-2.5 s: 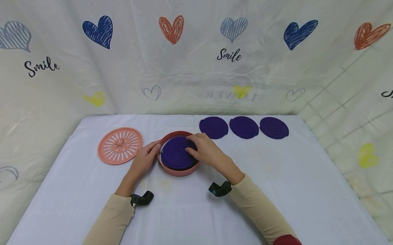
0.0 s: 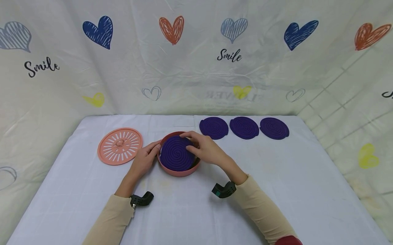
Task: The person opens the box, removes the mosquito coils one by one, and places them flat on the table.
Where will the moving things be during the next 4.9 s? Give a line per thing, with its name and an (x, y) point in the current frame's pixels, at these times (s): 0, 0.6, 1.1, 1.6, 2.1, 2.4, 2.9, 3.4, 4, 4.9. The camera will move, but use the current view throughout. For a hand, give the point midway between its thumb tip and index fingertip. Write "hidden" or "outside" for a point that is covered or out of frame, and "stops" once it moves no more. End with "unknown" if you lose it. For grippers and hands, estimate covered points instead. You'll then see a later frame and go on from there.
purple mosquito coil: (177, 154) (177, 154) (177, 153) (178, 153) (181, 148) (182, 147) (185, 144) (188, 142) (190, 139) (199, 138)
right hand: (188, 143) (189, 148) (189, 147) (190, 146) (194, 141) (195, 139) (199, 136) (201, 135) (204, 133) (214, 132)

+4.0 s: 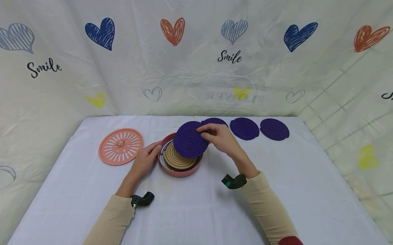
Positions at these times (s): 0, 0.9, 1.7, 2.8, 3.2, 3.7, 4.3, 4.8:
purple mosquito coil: (191, 140) (199, 138) (211, 143) (218, 143) (218, 148) (218, 151) stops
right hand: (205, 133) (215, 133) (227, 137) (234, 137) (232, 142) (231, 145) (232, 148) (234, 148)

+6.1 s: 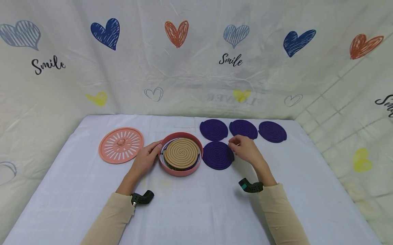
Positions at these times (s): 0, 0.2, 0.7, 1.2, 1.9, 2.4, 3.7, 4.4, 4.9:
right hand: (235, 144) (234, 142) (231, 139) (227, 141) (224, 142) (219, 142) (201, 143) (197, 146) (197, 147)

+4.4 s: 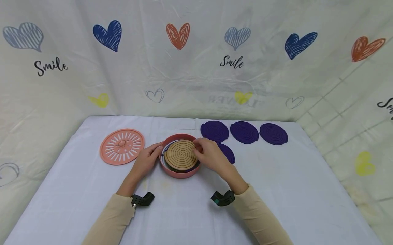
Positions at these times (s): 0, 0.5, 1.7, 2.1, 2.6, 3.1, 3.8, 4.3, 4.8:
right hand: (198, 147) (198, 148) (195, 149) (194, 148) (192, 149) (190, 152) stops

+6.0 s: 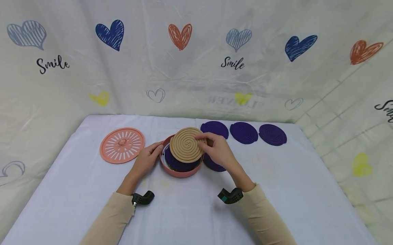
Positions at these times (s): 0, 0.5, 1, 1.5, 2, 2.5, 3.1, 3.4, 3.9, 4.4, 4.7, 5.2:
tan mosquito coil: (187, 145) (198, 143) (212, 143) (224, 143) (233, 145) (237, 146) (243, 148) (246, 149) (249, 152) stops
right hand: (202, 142) (213, 141) (227, 142) (239, 143) (247, 144) (251, 144) (259, 145) (262, 146) (265, 148) (265, 149) stops

